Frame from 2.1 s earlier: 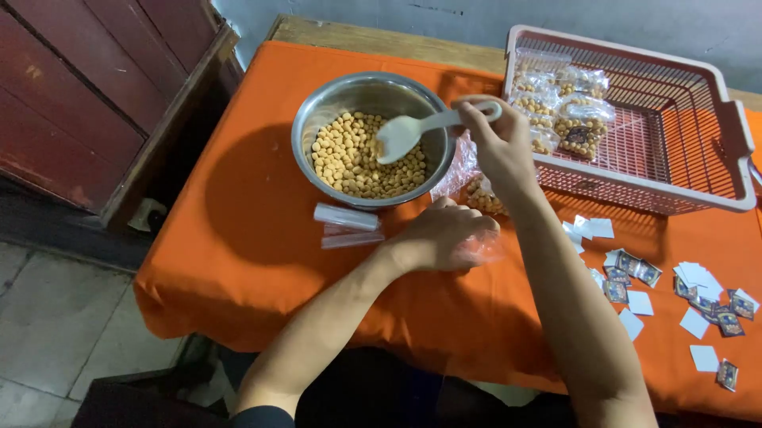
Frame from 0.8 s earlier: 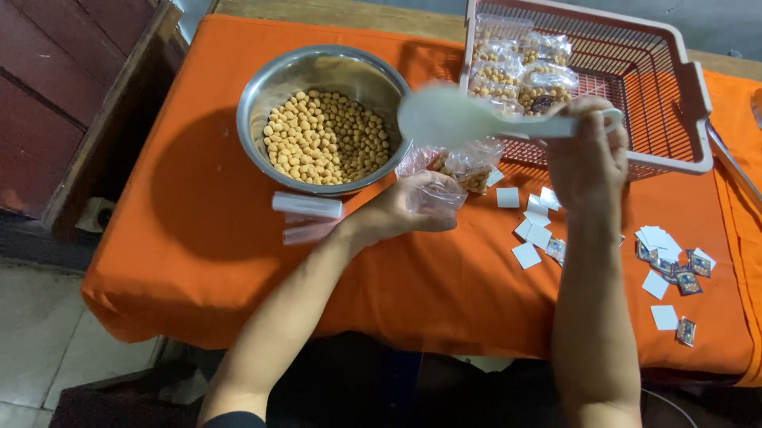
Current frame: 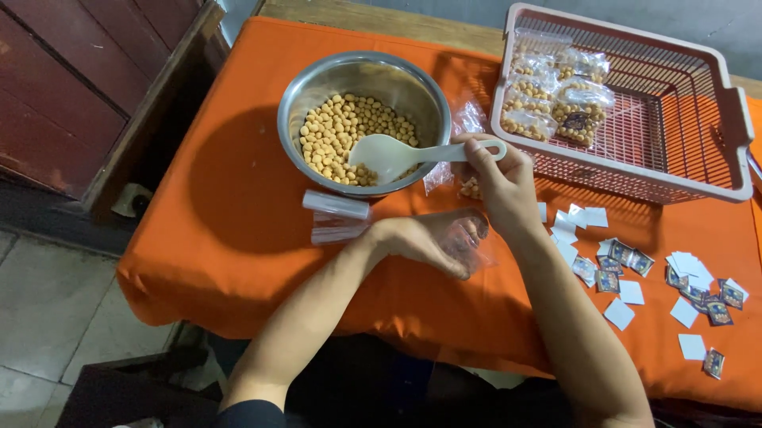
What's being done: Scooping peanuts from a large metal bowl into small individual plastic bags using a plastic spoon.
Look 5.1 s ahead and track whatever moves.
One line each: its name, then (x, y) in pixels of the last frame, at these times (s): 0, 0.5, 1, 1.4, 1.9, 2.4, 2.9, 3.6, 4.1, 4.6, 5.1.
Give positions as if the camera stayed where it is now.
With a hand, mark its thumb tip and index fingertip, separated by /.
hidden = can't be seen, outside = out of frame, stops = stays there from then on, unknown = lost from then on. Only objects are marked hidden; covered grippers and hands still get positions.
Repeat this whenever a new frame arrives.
white plastic spoon: (417, 156) (463, 131) (470, 126) (513, 136) (522, 145) (511, 131) (400, 160) (461, 129) (489, 135) (524, 152) (398, 167)
small clear plastic bag: (464, 241) (460, 209) (454, 194) (452, 190) (453, 191) (449, 190) (447, 197) (453, 190) (451, 188) (454, 191) (439, 197)
left hand: (468, 268)/(482, 228) (477, 241)/(477, 197) (474, 213)/(470, 175) (478, 204)/(467, 171) (477, 204)/(463, 172) (475, 209)/(466, 182) (483, 216)/(464, 182) (479, 217)/(470, 189) (476, 211)/(471, 188) (484, 200)/(473, 180) (478, 204)/(460, 190)
right hand: (470, 141)/(456, 141) (532, 135)/(516, 126) (544, 134)/(528, 125) (604, 122)/(582, 116) (619, 132)/(597, 129) (597, 132)/(580, 122) (445, 158)/(431, 150) (527, 140)/(516, 128) (573, 132)/(560, 128) (624, 143)/(601, 136) (446, 172)/(433, 160)

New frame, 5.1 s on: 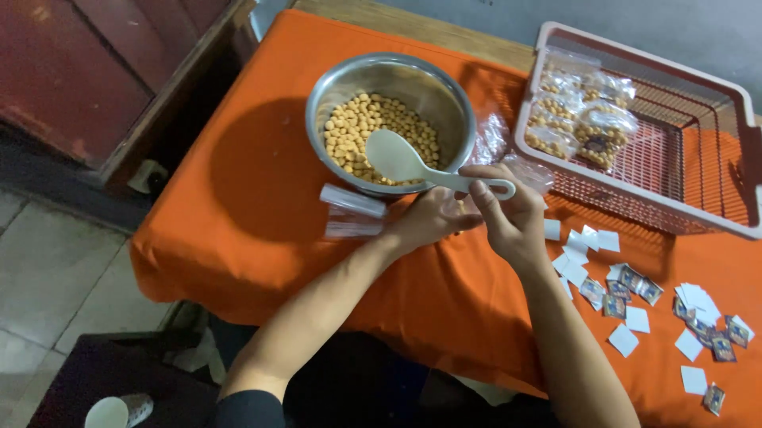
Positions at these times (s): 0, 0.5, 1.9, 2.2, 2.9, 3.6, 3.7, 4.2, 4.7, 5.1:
white plastic spoon: (426, 172) (441, 161) (553, 161) (443, 149) (474, 140) (568, 152) (563, 160) (501, 140) (444, 149) (481, 139)
small clear plastic bag: (461, 207) (469, 203) (470, 203) (465, 213) (476, 215) (478, 200) (479, 200) (475, 202) (474, 216) (476, 215)
left hand: (499, 218)/(481, 202) (500, 219)/(484, 193) (474, 186)/(495, 181) (500, 250)/(494, 225) (499, 244)/(506, 217) (496, 218)/(494, 193) (495, 217)/(497, 189) (494, 230)/(489, 197) (498, 251)/(495, 213) (502, 246)/(502, 220)
right hand: (474, 182)/(462, 170) (506, 160)/(491, 153) (642, 165)/(628, 165) (473, 166)/(468, 154) (540, 147)/(527, 142) (657, 153)/(636, 153) (658, 157)/(638, 157) (563, 168)/(554, 161) (480, 151)/(471, 144) (543, 147)/(528, 139)

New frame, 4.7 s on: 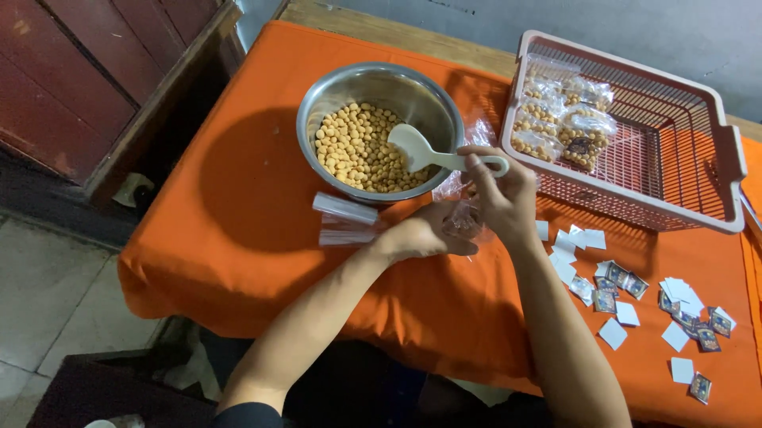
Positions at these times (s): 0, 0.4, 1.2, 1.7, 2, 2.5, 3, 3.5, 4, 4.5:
white plastic spoon: (433, 157) (468, 147) (503, 154) (537, 174) (464, 147) (455, 154) (516, 152) (538, 167) (421, 167) (469, 152)
small clear plastic bag: (464, 221) (467, 220) (461, 208) (460, 204) (459, 212) (463, 215) (460, 207) (463, 206) (468, 251) (469, 231)
left hand: (489, 254)/(485, 217) (493, 250)/(492, 224) (483, 230)/(481, 200) (480, 224)/(475, 188) (484, 230)/(480, 196) (500, 238)/(480, 224) (483, 236)/(476, 203) (479, 235)/(473, 200) (482, 293)/(489, 265) (486, 269)/(496, 240)
right hand: (468, 158)/(459, 152) (528, 153)/(514, 145) (581, 157)/(569, 154) (630, 177)/(611, 172) (506, 176)/(499, 176) (518, 156)/(503, 151) (597, 154)/(586, 153) (628, 175)/(607, 169) (460, 174)/(448, 160) (539, 160)/(524, 153)

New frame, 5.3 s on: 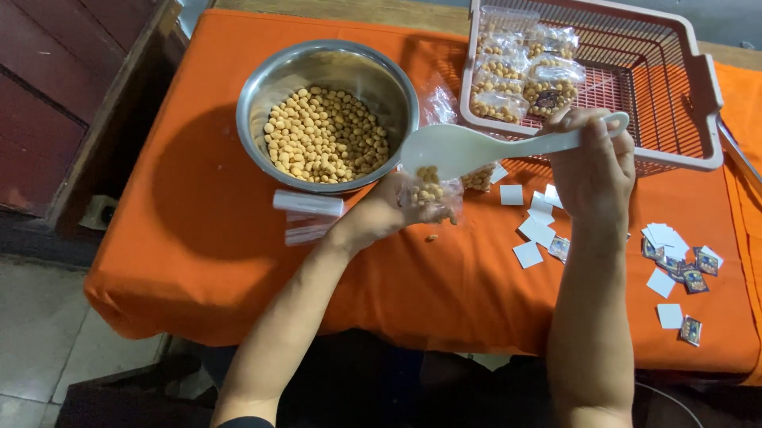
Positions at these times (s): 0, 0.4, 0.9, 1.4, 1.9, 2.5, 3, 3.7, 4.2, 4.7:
white plastic spoon: (500, 147) (436, 111) (391, 142) (435, 119) (441, 110) (453, 114) (497, 135) (375, 150) (427, 120) (441, 111)
small clear plastic bag: (430, 196) (430, 192) (430, 193) (428, 187) (425, 188) (427, 186) (428, 189) (430, 215) (432, 210) (430, 199)
left hand: (452, 213)/(455, 190) (441, 216)/(442, 175) (442, 210)/(441, 181) (458, 215)/(454, 188) (457, 208)/(448, 178) (446, 198)/(438, 170) (443, 201)/(448, 179) (459, 240)/(455, 223) (453, 236)/(454, 210) (451, 224)/(454, 198)
right hand: (596, 122)/(571, 126) (502, 138)/(482, 128) (449, 129)/(433, 129) (502, 121)/(484, 113) (508, 118)/(492, 107) (533, 114)/(518, 106) (596, 118)/(573, 119) (418, 144)/(403, 137) (495, 122)/(478, 113) (513, 121)/(494, 108)

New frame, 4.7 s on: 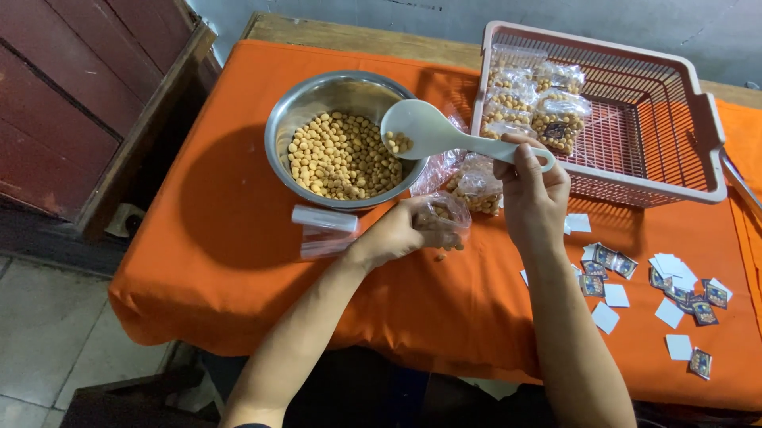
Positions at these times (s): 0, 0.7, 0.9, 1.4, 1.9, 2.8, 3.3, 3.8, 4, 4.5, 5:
white plastic spoon: (455, 138) (461, 139) (472, 142) (506, 167) (397, 173) (456, 147) (503, 162) (398, 162) (400, 162) (439, 147) (499, 158)
small clear plastic bag: (442, 219) (439, 211) (438, 205) (440, 204) (433, 213) (438, 204) (438, 205) (430, 210) (431, 215) (435, 209) (440, 209)
left hand: (460, 243)/(464, 219) (463, 232)/(456, 206) (461, 217)/(452, 195) (455, 218)/(445, 190) (463, 232)/(451, 221) (457, 224)/(452, 202) (463, 218)/(451, 189) (450, 220)/(434, 225) (462, 236)/(445, 224) (461, 233)/(456, 201) (462, 217)/(449, 201)
right hand: (521, 149)/(504, 137) (532, 146)/(514, 135) (550, 143)/(533, 136) (607, 158)/(576, 156) (440, 184)/(425, 165) (531, 149)/(515, 141) (600, 148)/(574, 146) (428, 177)/(417, 164) (442, 163)/(425, 154) (510, 153)/(493, 144) (589, 144)/(565, 138)

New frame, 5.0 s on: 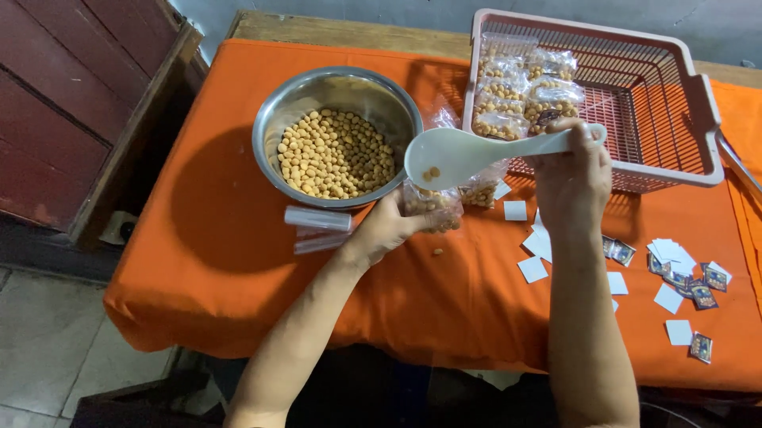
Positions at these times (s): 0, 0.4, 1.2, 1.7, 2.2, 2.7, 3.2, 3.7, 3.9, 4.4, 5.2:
white plastic spoon: (491, 150) (479, 136) (405, 160) (446, 138) (495, 156) (441, 131) (392, 150) stops
small clear plastic bag: (432, 204) (428, 199) (442, 242) (430, 206) (426, 202) (429, 201) (434, 204) (444, 210) (443, 206) (444, 205) (444, 215)
left hand: (454, 211)/(442, 196) (461, 226)/(448, 196) (468, 276)/(466, 249) (457, 226)/(454, 195) (440, 205)/(432, 199) (452, 221)/(443, 196) (451, 225)/(442, 183) (459, 236)/(457, 204) (465, 235)/(459, 207) (463, 234)/(448, 216) (461, 230)/(446, 225)
right hand: (581, 132)/(557, 126) (563, 146)/(542, 140) (468, 150)/(451, 150) (522, 137)/(511, 140) (578, 142)/(566, 141) (508, 146)/(499, 134) (487, 173)/(480, 151) (478, 193)/(465, 200) (464, 211)/(456, 200) (455, 209)/(457, 188) (441, 167)/(441, 143)

